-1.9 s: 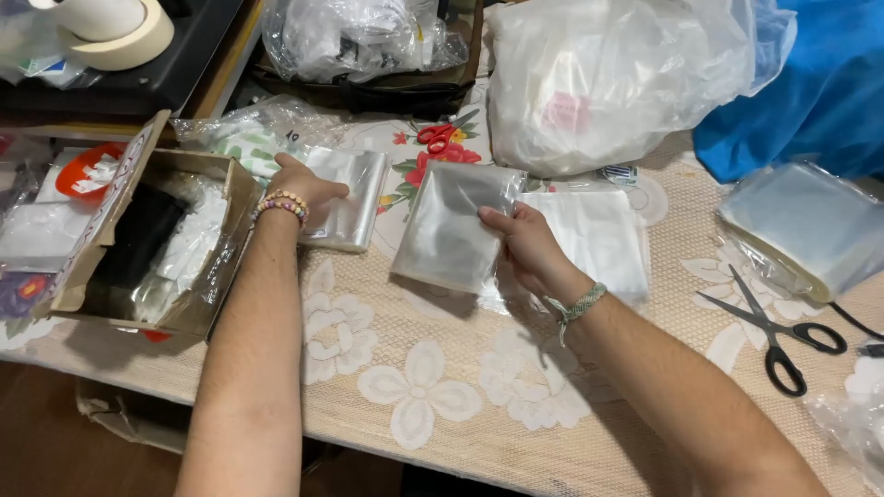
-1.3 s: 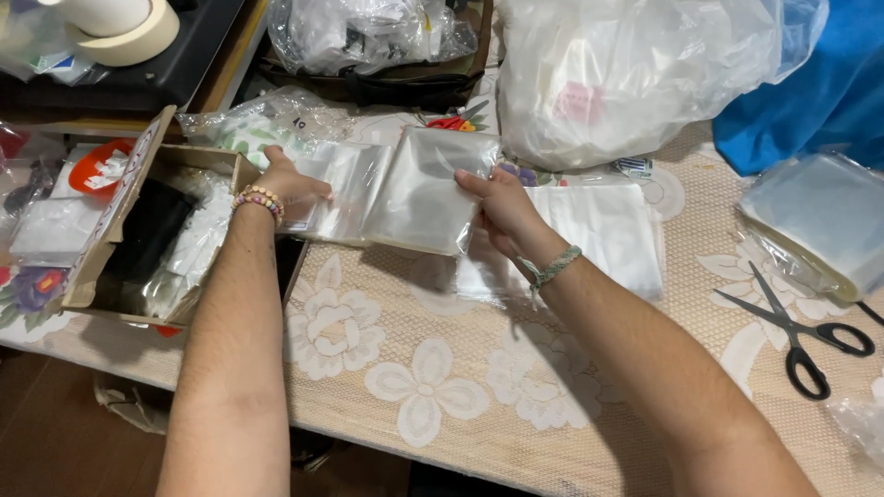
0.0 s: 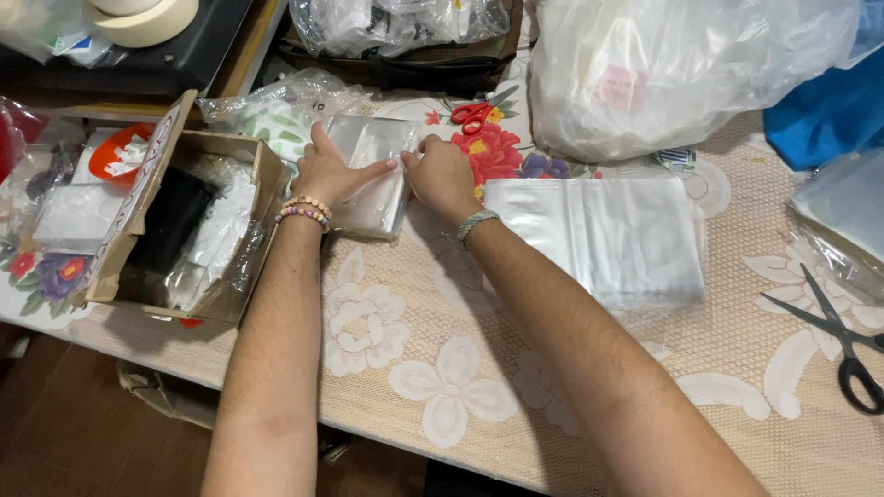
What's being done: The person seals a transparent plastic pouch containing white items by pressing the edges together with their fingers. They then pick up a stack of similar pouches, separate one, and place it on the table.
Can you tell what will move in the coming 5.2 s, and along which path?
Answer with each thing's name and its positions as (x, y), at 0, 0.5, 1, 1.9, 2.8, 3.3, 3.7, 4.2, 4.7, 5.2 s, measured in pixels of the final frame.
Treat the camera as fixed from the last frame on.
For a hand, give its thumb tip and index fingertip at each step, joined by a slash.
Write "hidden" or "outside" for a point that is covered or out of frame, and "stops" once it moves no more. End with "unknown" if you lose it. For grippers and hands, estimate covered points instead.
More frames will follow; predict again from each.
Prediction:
flat stack of transparent pouches: (595, 240) (595, 240) (595, 240) (615, 246) (599, 273) (607, 282) (593, 277) stops
left hand: (397, 163)/(316, 128) (408, 163)/(321, 130) (484, 175)/(464, 153) (635, 188)/(590, 185) (646, 209)/(594, 217) (678, 243)/(640, 192) (615, 275)/(615, 234) (547, 240)/(528, 201) (655, 370)/(664, 284) (644, 344)/(639, 310)
right hand: (402, 155)/(419, 155) (413, 200)/(412, 186) (673, 201)/(674, 188) (663, 305)/(688, 256) (713, 268)/(732, 247) (694, 344)/(693, 285) (593, 289)/(607, 231) (630, 303)/(662, 244) (646, 359)/(652, 291) (686, 370)/(681, 312)

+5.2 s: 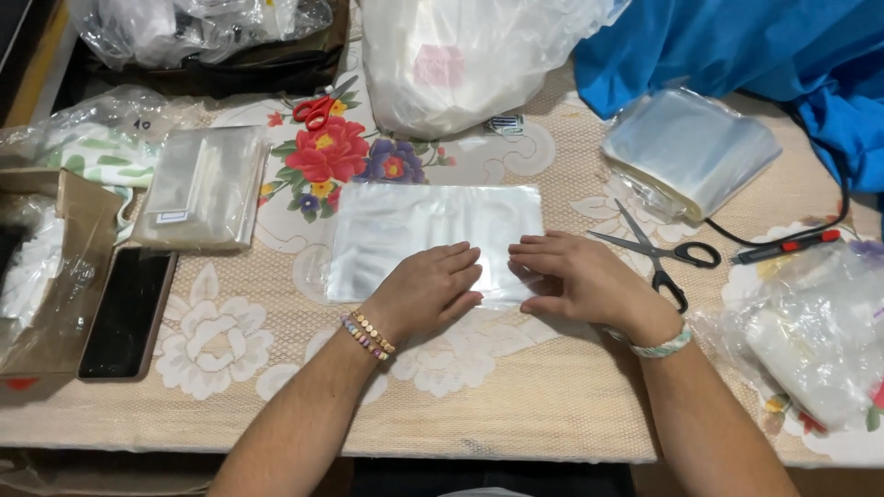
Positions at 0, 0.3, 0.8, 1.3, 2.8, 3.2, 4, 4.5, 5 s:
left hand: (484, 299)/(483, 269) (473, 289)/(480, 282) (464, 261)/(457, 262) (488, 297)/(489, 273) (477, 273)/(479, 239) (479, 283)/(512, 272) (470, 247)/(486, 229) (500, 277)/(496, 271) (495, 269)/(495, 266)
right hand: (517, 313)/(508, 262) (529, 272)/(522, 265) (518, 301)/(523, 258) (523, 267)/(517, 259) (524, 238)/(520, 242) (513, 241)/(516, 235) (526, 322)/(512, 274) (519, 265)/(513, 268) (520, 257)/(518, 253)

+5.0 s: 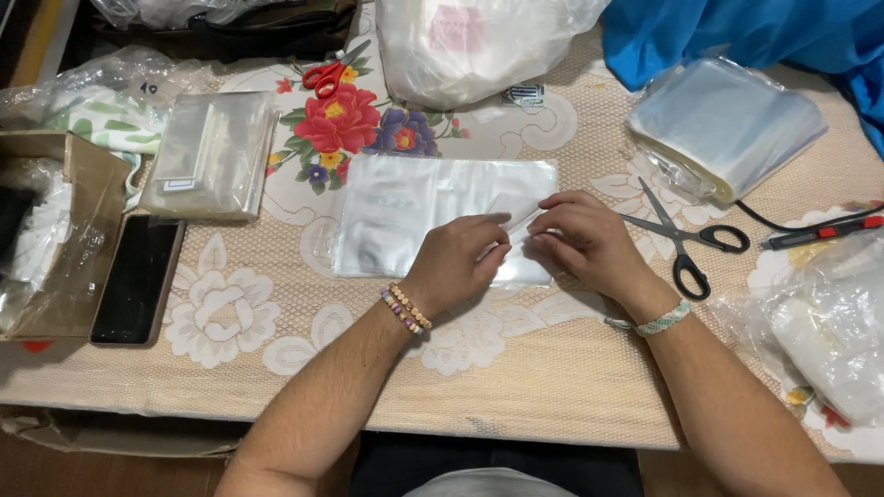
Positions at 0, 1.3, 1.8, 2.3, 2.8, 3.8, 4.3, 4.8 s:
left hand: (506, 248)/(507, 245) (505, 250)/(511, 246) (504, 255)/(497, 248) (509, 236)/(500, 236) (490, 249)/(544, 219) (510, 253)/(507, 246) (488, 229)/(499, 165) (518, 271)/(507, 252)
right hand: (533, 236)/(532, 232) (539, 239)/(536, 233) (535, 256)/(542, 216) (538, 236)/(535, 234) (540, 217)/(538, 214) (530, 240)/(527, 239) (538, 280)/(539, 245) (534, 235)/(535, 236)

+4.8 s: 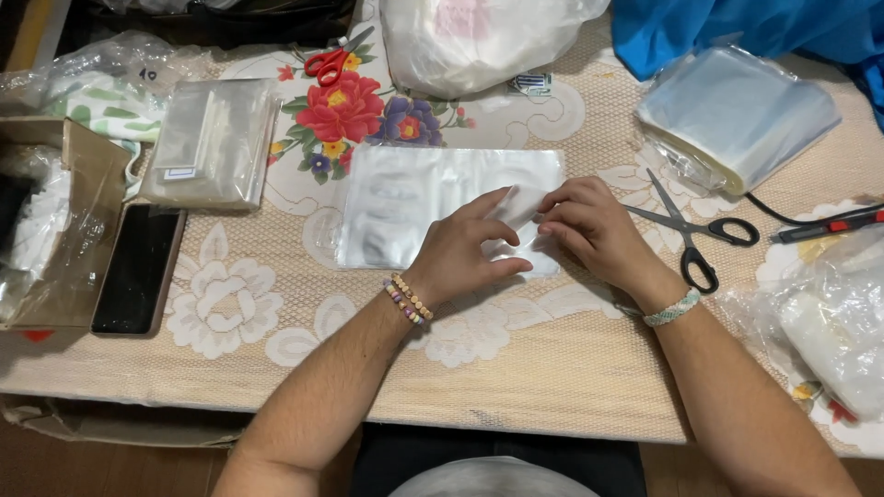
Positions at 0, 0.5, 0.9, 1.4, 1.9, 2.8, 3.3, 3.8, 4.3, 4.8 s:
left hand: (523, 263)/(513, 243) (510, 240)/(506, 241) (511, 237)/(508, 237) (504, 241)/(508, 236) (510, 237)/(507, 234) (506, 242)/(514, 239) (488, 233)/(507, 194) (508, 239)/(511, 233) (503, 222)/(486, 227) (498, 230)/(490, 223)
right hand: (540, 226)/(541, 228) (548, 233)/(551, 221) (544, 257)/(544, 242) (540, 224)/(545, 226) (551, 267)/(554, 239) (542, 225)/(539, 224) (544, 263)/(541, 251) (526, 235)/(527, 211) (533, 255)/(533, 242) (529, 238)/(533, 229)

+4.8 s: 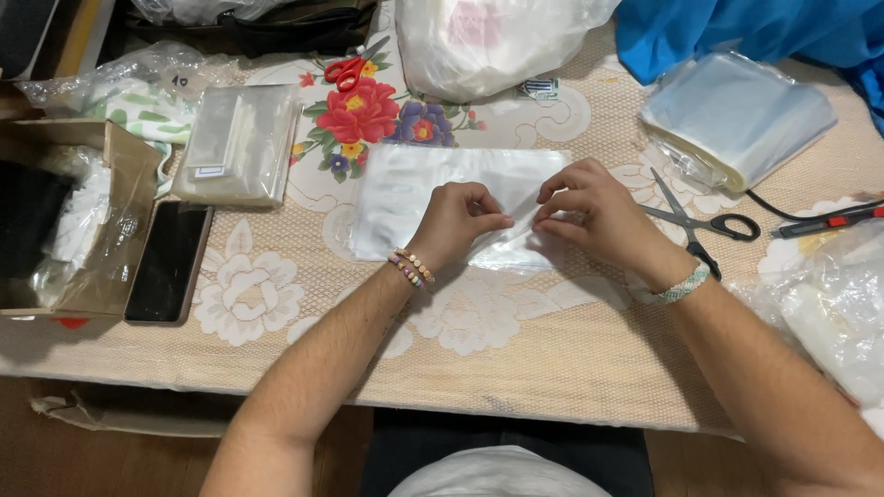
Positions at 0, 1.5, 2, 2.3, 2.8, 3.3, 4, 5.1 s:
left hand: (510, 223)/(502, 217) (534, 271)/(551, 255) (524, 266)/(536, 258) (530, 240)/(534, 235) (513, 208)/(494, 178) (500, 219)/(527, 211) (517, 232)/(520, 221) (511, 221)/(533, 168)
right hand: (540, 230)/(544, 222) (532, 207)/(528, 186) (526, 213)/(524, 202) (529, 213)/(528, 201) (530, 208)/(524, 200) (551, 273)/(548, 235) (556, 191)/(555, 188) (542, 251)/(543, 237)

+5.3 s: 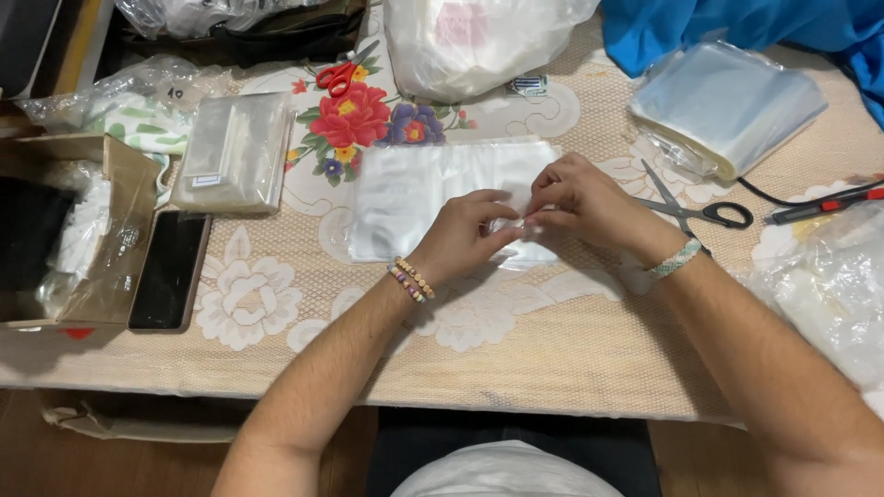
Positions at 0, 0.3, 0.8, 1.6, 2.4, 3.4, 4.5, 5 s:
left hand: (517, 231)/(518, 216) (511, 231)/(519, 206) (496, 224)/(503, 220) (497, 203)/(494, 196) (506, 225)/(509, 220) (509, 221)/(511, 221) (515, 233)/(518, 221) (498, 231)/(516, 238)
right hand: (529, 223)/(531, 218) (519, 205)/(523, 202) (540, 253)/(538, 225) (545, 252)/(546, 228) (526, 206)/(531, 203) (535, 206)/(533, 181) (531, 218)/(536, 214) (538, 249)/(537, 226)

